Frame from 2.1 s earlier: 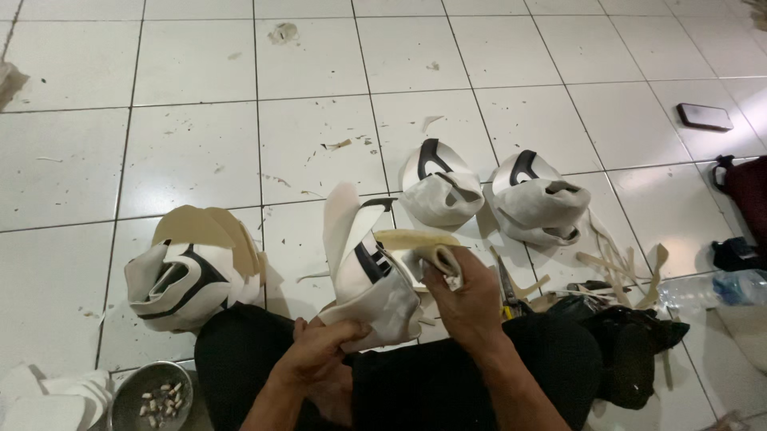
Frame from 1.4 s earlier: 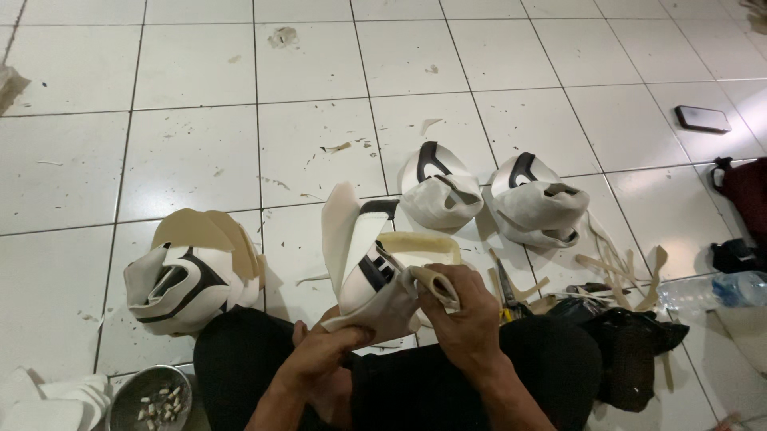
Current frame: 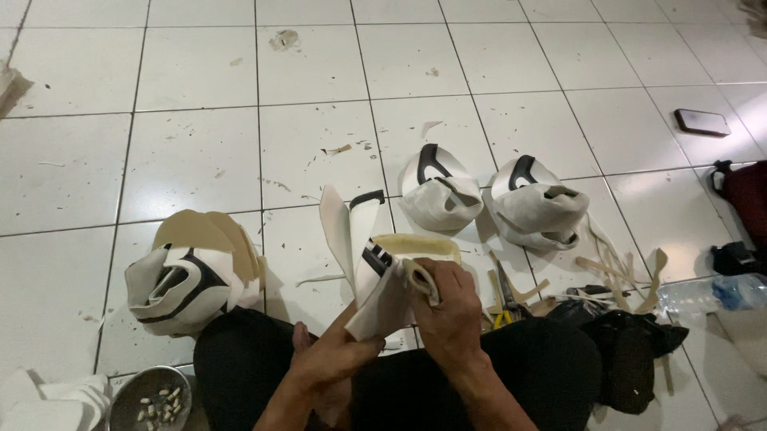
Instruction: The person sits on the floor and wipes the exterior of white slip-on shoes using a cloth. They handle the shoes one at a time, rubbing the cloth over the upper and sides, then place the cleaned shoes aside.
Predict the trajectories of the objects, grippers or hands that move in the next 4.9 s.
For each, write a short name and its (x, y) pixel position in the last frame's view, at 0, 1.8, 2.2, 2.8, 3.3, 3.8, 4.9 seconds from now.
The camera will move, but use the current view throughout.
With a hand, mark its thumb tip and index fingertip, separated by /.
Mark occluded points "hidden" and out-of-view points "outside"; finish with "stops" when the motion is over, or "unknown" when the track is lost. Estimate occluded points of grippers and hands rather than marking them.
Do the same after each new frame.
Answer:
white shoe upper with black trim: (372, 271) (353, 271) (348, 274) (411, 187) (436, 171) (444, 171) (444, 171)
folded beige cloth: (419, 280) (402, 305) (413, 328) (451, 218) (445, 247) (440, 270) (441, 280)
left hand: (379, 350)/(374, 306) (360, 331)/(362, 307) (346, 295)/(360, 286) (346, 312)/(375, 295) (360, 309)/(374, 293) (360, 307)/(371, 294) (168, 309)/(149, 299)
right hand: (414, 287)/(416, 271) (392, 320)/(390, 305) (398, 343)/(391, 326) (444, 238)/(438, 218) (460, 196)/(456, 190) (434, 281)/(435, 268) (438, 292)/(440, 283)

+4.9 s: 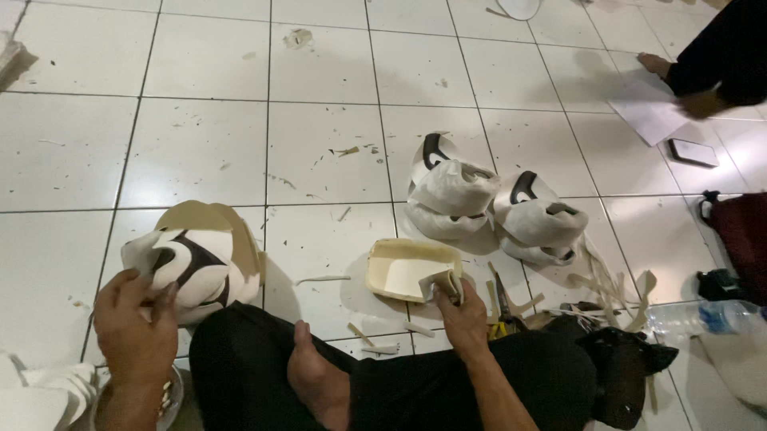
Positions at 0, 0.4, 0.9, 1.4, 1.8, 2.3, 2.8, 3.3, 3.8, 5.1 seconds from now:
white shoe upper with tan toe: (189, 263) (265, 238) (302, 238) (304, 238) (304, 239) (298, 249) (369, 344) (384, 345) (343, 333) (362, 321)
folded beige cloth: (443, 285) (486, 217) (472, 149) (476, 153) (471, 158) (432, 244) (517, 333) (448, 327) (462, 261) (409, 302)
left hand: (171, 296)/(153, 284) (272, 289)/(265, 280) (303, 285)/(297, 281) (304, 289)/(299, 282) (305, 289)/(298, 283) (287, 281)/(283, 271) (341, 316)/(348, 325) (311, 280)/(326, 273) (326, 308)/(334, 313) (359, 339)/(360, 310)
right hand: (440, 297)/(442, 288) (474, 229)/(477, 227) (469, 166)/(477, 163) (472, 168)/(474, 164) (467, 169)/(475, 165) (426, 255)/(426, 234) (501, 357)/(486, 342) (428, 357)/(426, 335) (451, 270)/(451, 262) (398, 314)/(400, 299)

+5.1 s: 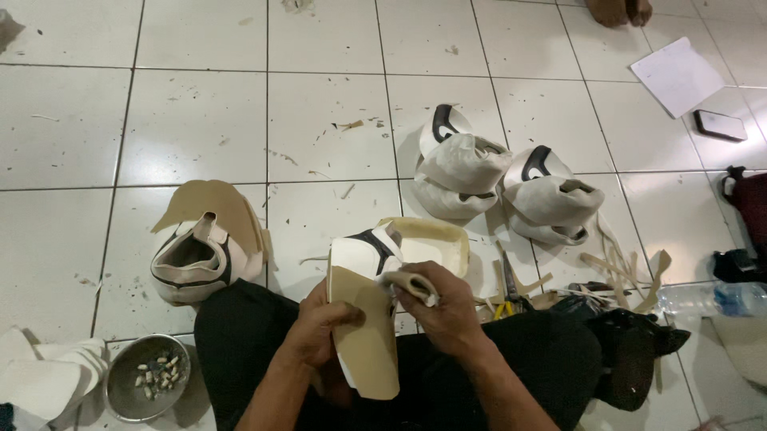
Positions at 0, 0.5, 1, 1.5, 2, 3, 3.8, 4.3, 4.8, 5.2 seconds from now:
white shoe upper with tan toe: (363, 302) (356, 304) (358, 305) (357, 314) (347, 323) (358, 316) stops
folded beige cloth: (410, 285) (384, 286) (412, 279) (404, 290) (430, 248) (428, 270) (397, 283) (376, 330) (421, 248) (446, 245)
left hand: (359, 321)/(361, 292) (350, 322)/(357, 290) (344, 322)/(350, 294) (342, 332)/(352, 303) (323, 311)/(325, 314) (331, 291)/(349, 295) (354, 295)/(333, 303) (351, 292)/(312, 311) (342, 296)/(353, 301) (353, 285)/(364, 288)
right hand: (399, 297)/(401, 282) (389, 305)/(380, 285) (403, 296)/(402, 277) (400, 300)/(399, 281) (428, 262)/(432, 258) (413, 285)/(413, 269) (395, 298)/(391, 288) (379, 335)/(373, 323) (417, 258)/(423, 257) (438, 254)/(439, 244)

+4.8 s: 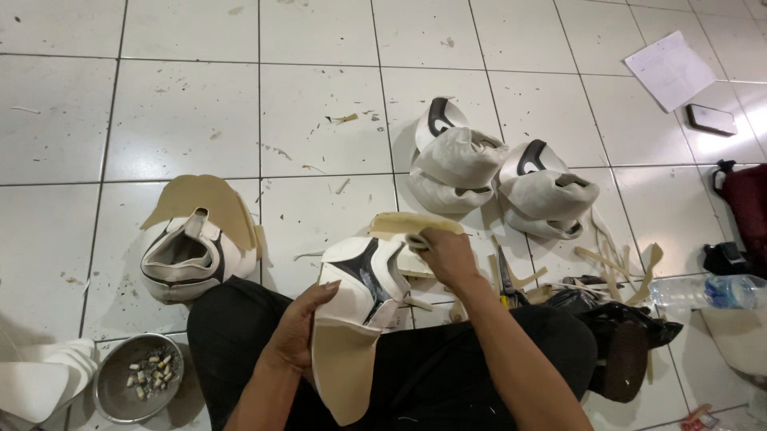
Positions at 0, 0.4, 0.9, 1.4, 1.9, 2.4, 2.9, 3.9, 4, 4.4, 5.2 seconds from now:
white shoe upper with tan toe: (354, 316) (356, 311) (361, 314) (361, 316) (370, 319) (355, 230) (373, 249) (385, 279) (383, 266) (378, 263) (352, 262)
folded beige cloth: (417, 243) (443, 239) (426, 258) (414, 293) (412, 240) (422, 244) (464, 241) (425, 261) (403, 300) (399, 293) (422, 249)
left hand: (339, 292)/(349, 297) (349, 281)/(360, 284) (350, 277)/(361, 280) (353, 281)/(356, 275) (361, 283)/(375, 276) (331, 246)/(345, 237) (365, 247)/(379, 243) (379, 256)/(395, 265) (381, 254)/(393, 262) (377, 253)/(383, 258) (360, 246)/(359, 249)
right hand: (413, 252)/(419, 251) (435, 248)/(436, 238) (418, 282)/(417, 260) (410, 304)/(403, 286) (409, 256)/(409, 240) (426, 259)/(426, 254) (452, 248)/(452, 236) (414, 273)/(417, 252) (399, 303)/(395, 280) (399, 293)/(397, 274) (433, 264)/(432, 257)

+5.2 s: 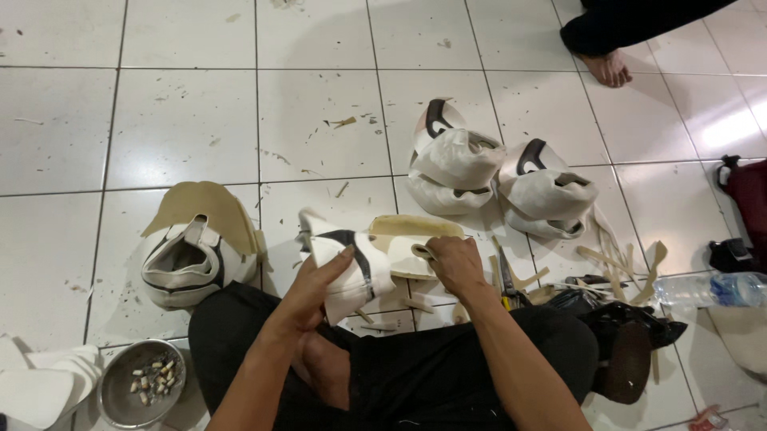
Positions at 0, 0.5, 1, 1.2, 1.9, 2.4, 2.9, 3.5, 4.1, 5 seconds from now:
white shoe upper with tan toe: (350, 267) (365, 271) (372, 280) (372, 281) (345, 247) (354, 265) (362, 260) (365, 263) (362, 263) (348, 252)
folded beige cloth: (422, 251) (417, 284) (418, 292) (401, 274) (425, 243) (417, 252) (423, 283) (409, 290) (425, 244) (448, 248)
left hand: (358, 251)/(357, 253) (362, 255)/(370, 259) (367, 260)/(376, 274) (373, 261)/(379, 274) (350, 283)/(353, 268) (349, 261)/(354, 265) (353, 244)/(371, 261) (353, 253)/(366, 260) (356, 261)/(362, 266) (355, 275)/(356, 261)
right hand: (433, 267)/(432, 259) (409, 292)/(405, 276) (411, 298)/(397, 279) (399, 291)/(389, 279) (421, 258)/(423, 245) (429, 265)/(426, 261) (412, 288)/(406, 275) (401, 305)/(393, 292) (413, 257)/(415, 241) (437, 256)/(439, 244)

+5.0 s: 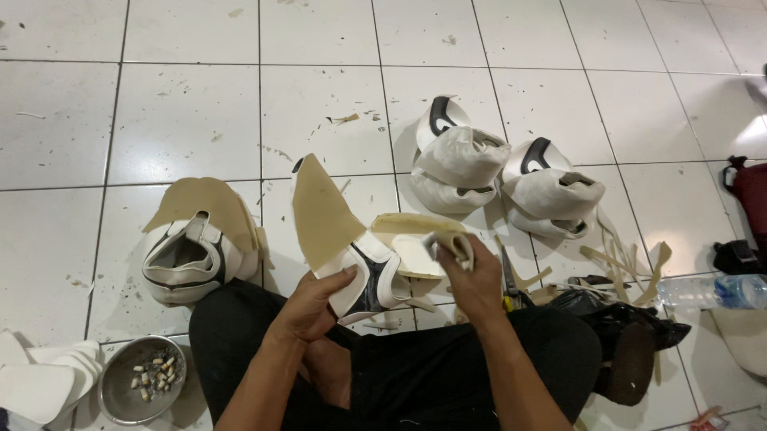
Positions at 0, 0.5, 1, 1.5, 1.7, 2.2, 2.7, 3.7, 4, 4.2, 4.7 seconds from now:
folded beige cloth: (451, 248) (406, 299) (425, 264) (419, 254) (415, 256) (384, 295) (404, 265) (406, 266) (432, 246) (433, 245) (441, 243)
left hand: (356, 275)/(357, 261) (365, 281)/(367, 268) (370, 293)/(369, 271) (373, 306)/(372, 280) (353, 287)/(363, 270) (349, 268)/(374, 264) (363, 270)/(374, 259) (336, 252)/(371, 254) (334, 253)/(357, 256) (330, 277)/(336, 258) (346, 265)/(363, 263)
right hand: (439, 256)/(441, 244) (396, 306)/(398, 288) (414, 272)/(409, 257) (411, 264)/(409, 246) (405, 261)/(404, 245) (377, 299)/(375, 283) (392, 270)/(391, 256) (400, 274)/(397, 259) (415, 258)/(420, 242) (431, 259)/(432, 248) (439, 255)/(438, 246)

